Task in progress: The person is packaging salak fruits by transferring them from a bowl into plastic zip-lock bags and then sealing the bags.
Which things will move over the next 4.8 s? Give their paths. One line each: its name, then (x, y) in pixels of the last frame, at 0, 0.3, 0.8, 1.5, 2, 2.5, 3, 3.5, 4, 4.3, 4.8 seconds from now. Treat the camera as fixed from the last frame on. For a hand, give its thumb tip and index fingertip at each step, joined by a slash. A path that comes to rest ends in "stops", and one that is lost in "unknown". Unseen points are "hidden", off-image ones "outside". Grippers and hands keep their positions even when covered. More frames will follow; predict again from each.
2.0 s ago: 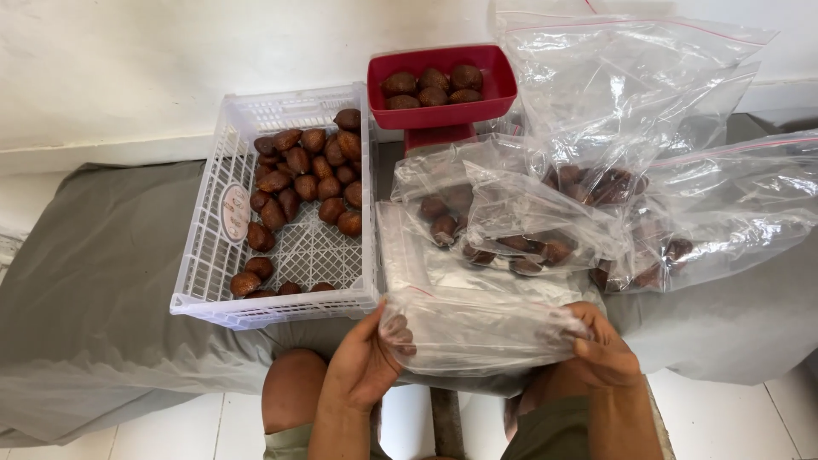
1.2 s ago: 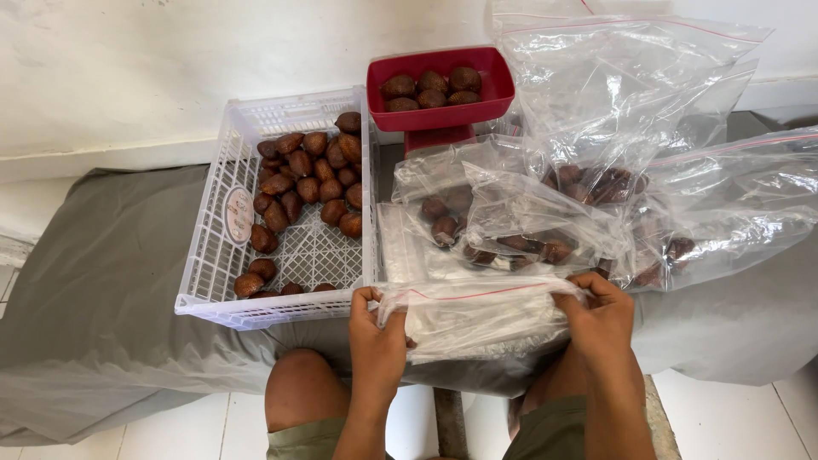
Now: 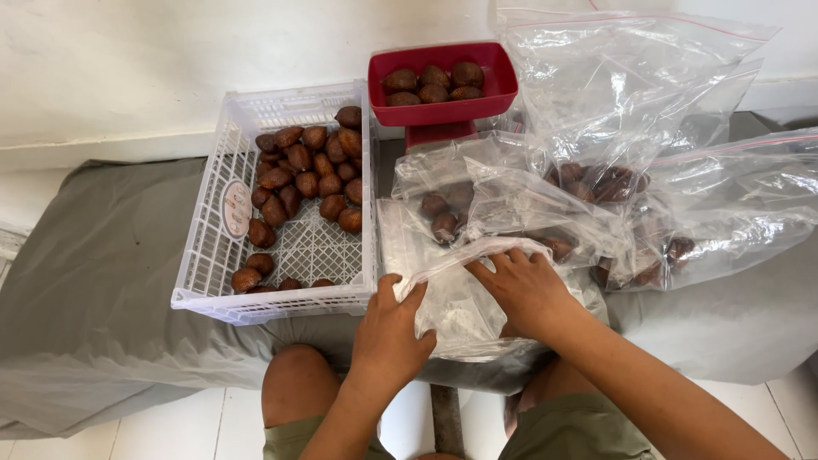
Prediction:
brown salak fruit: (403, 100) (403, 100) (403, 100) (403, 100) (403, 100) (403, 100) (403, 100) (403, 100) (400, 91) (398, 85) (394, 72)
left hand: (425, 337)/(420, 286) (443, 341)/(461, 279) (441, 339)/(440, 282) (453, 333)/(426, 307) (436, 327)/(422, 291) (440, 322)/(441, 270) (432, 292)/(437, 262) (432, 150)/(422, 123) (384, 119)/(381, 113) (383, 119)/(385, 104) (388, 90)/(372, 54)
right hand: (513, 335)/(469, 254) (492, 345)/(461, 262) (479, 304)/(464, 300) (500, 324)/(479, 295) (479, 339)/(439, 274) (475, 329)/(441, 255) (468, 284)/(455, 252) (445, 128)/(440, 114) (402, 114)/(401, 102) (404, 115)/(399, 102) (412, 82)/(405, 68)

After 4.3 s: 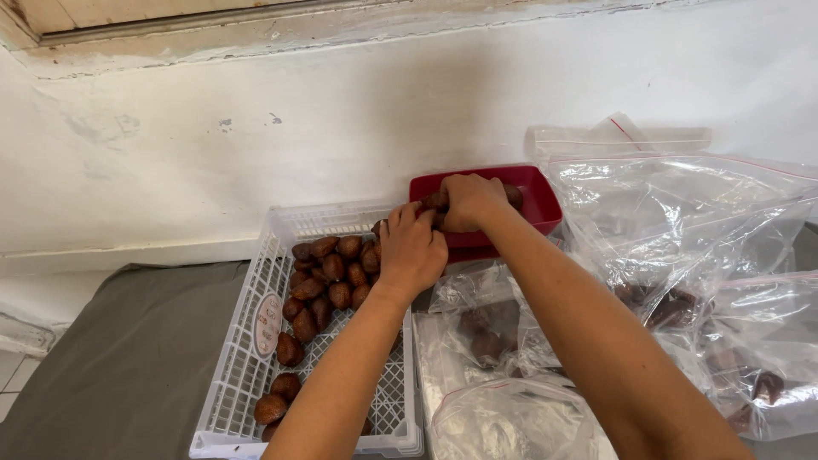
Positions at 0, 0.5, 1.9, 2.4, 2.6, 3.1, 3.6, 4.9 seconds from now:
brown salak fruit: (455, 215) (459, 214) (473, 406) (481, 420) (483, 449) stops
brown salak fruit: (433, 201) (433, 201) (433, 201) (433, 201) (433, 201) (433, 201) (439, 202) (485, 424)
left hand: (433, 232)/(433, 213) (452, 231)/(435, 191) (485, 447)/(447, 415) (467, 429)/(458, 385) (476, 420)/(472, 370) (452, 236)/(441, 217) (439, 228)/(429, 210) outside/(462, 430)
right hand: (450, 224)/(445, 207) (475, 220)/(464, 198) (492, 408)/(479, 386) (479, 420)/(469, 394) (486, 407)/(479, 379) (475, 236)/(473, 223) (451, 214)/(442, 191) (485, 448)/(484, 401)

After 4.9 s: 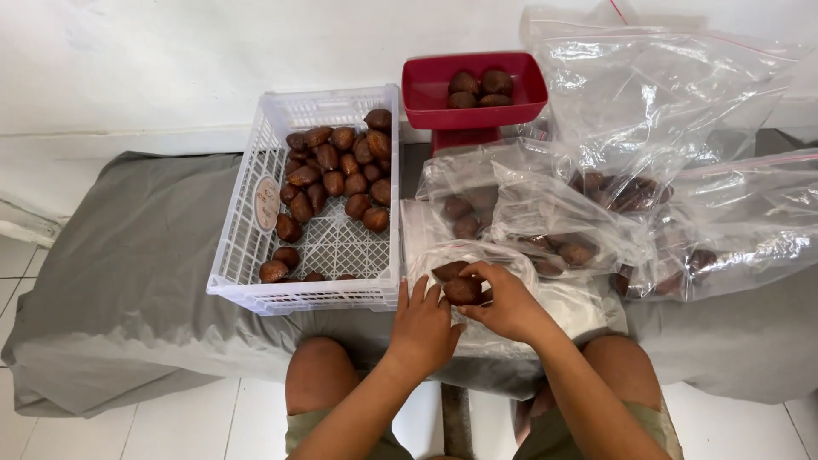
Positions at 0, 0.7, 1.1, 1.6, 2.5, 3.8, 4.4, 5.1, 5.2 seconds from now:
brown salak fruit: (463, 290) (461, 300) (461, 302) hidden hidden (462, 307) stops
brown salak fruit: (461, 101) (461, 101) (461, 101) (461, 101) (477, 74) (475, 270) (467, 276) stops
left hand: (461, 326)/(443, 301) (451, 321)/(445, 295) (460, 322)/(451, 300) (460, 132)/(456, 117) (452, 91)/(447, 79) (468, 315)/(458, 272) (464, 311)/(446, 277) (475, 260)/(473, 230) (476, 215)/(473, 172)
right hand: (461, 308)/(462, 273) (468, 316)/(460, 293) (469, 305)/(462, 286) (479, 125)/(476, 118) (462, 93)/(484, 72) (480, 287)/(491, 268) (480, 298)/(478, 271) (478, 239)/(474, 222) (486, 203)/(481, 181)

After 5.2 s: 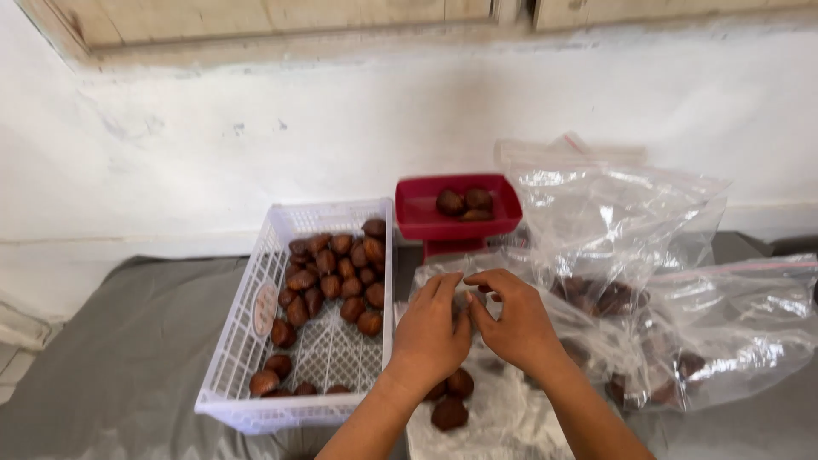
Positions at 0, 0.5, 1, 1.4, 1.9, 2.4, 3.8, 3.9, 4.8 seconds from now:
brown salak fruit: (449, 202) (456, 202) (446, 205) (456, 206) (473, 358) (484, 400) (469, 398) stops
left hand: (463, 314)/(459, 276) (444, 216)/(440, 207) (440, 237)/(436, 224) (438, 241)/(449, 217) (465, 396)/(457, 369) (461, 418)/(454, 375) (464, 413)/(456, 377) (463, 395)/(460, 372) (465, 231)/(456, 225)
right hand: (472, 303)/(467, 283) (460, 210)/(459, 197) (457, 221)/(448, 201) (448, 223)/(451, 194) (468, 380)/(472, 343) (487, 421)/(487, 391) (473, 406)/(462, 375) (472, 386)/(460, 360) (477, 215)/(481, 198)

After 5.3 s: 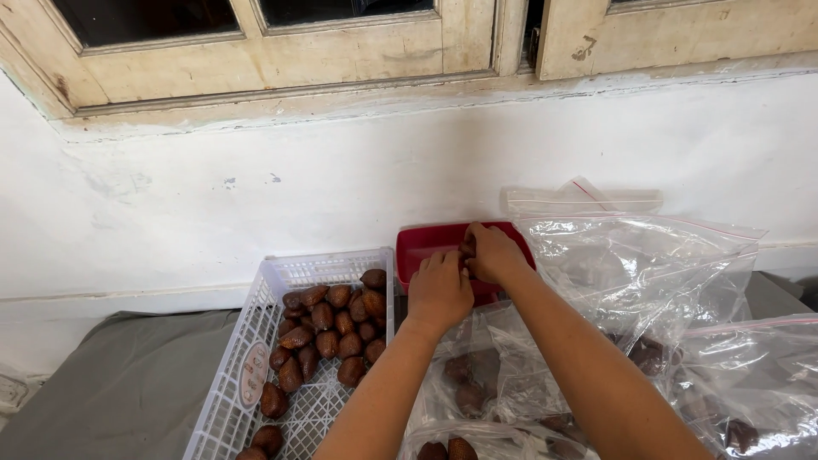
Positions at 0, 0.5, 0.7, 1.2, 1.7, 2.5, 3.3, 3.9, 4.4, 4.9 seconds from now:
clear zip-lock bag: (476, 442) (476, 442) (476, 442) (476, 442) (476, 442) (476, 442) (476, 442) (476, 442) (476, 442) outside
brown salak fruit: (469, 247) (481, 288) (483, 372) (479, 428) (481, 425) (486, 438) stops
brown salak fruit: (475, 269) (475, 269) (475, 269) (475, 269) (475, 269) (475, 269) (483, 246) (474, 309) (499, 459) outside
left hand: (461, 274)/(456, 264) (460, 326)/(460, 284) (457, 416)/(460, 381) outside/(449, 411) outside/(450, 413) (471, 452)/(471, 401) (466, 295)/(464, 268) (461, 379)/(469, 347) outside outside
right hand: (469, 260)/(469, 239) (473, 301)/(487, 269) (484, 371)/(490, 347) (486, 453)/(481, 416) (488, 458)/(484, 426) (480, 413)/(476, 404) (477, 258)/(485, 247) (484, 299)/(483, 279) outside/(508, 442) outside/(510, 450)

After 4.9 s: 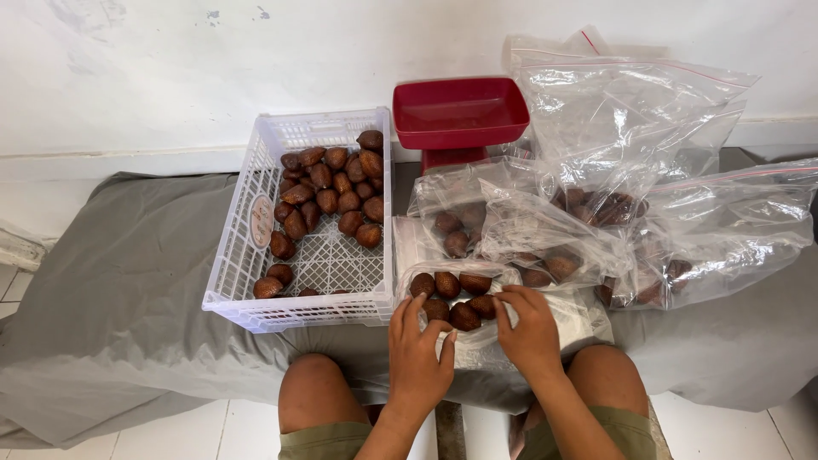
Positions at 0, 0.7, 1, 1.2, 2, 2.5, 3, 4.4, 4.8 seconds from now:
clear zip-lock bag: (463, 313) (463, 310) (464, 327) (464, 333) (478, 325) (463, 333) (468, 331) (460, 326) (447, 323)
brown salak fruit: (446, 284) (446, 284) (449, 297) (450, 302) hidden hidden hidden hidden hidden
brown salak fruit: (476, 282) (476, 282) (480, 302) (481, 307) hidden hidden hidden (475, 291) hidden
brown salak fruit: (484, 305) (484, 305) (488, 322) (490, 327) (492, 318) (493, 328) hidden hidden hidden
left hand: (452, 337)/(448, 333) (434, 328)/(421, 311) (410, 315)/(431, 316) (428, 320)/(430, 308) (408, 357)/(429, 331) (386, 321)/(380, 324) (389, 329)/(417, 327) (396, 351)/(380, 351) (340, 344)/(338, 347)
right hand: (496, 304)/(497, 297) (530, 295)/(515, 305) (511, 314)/(504, 319) (506, 319)/(509, 318) (566, 280)/(556, 285) (526, 331)/(542, 307) (547, 311)/(542, 287) (513, 340)/(514, 287) (537, 315)/(545, 304)

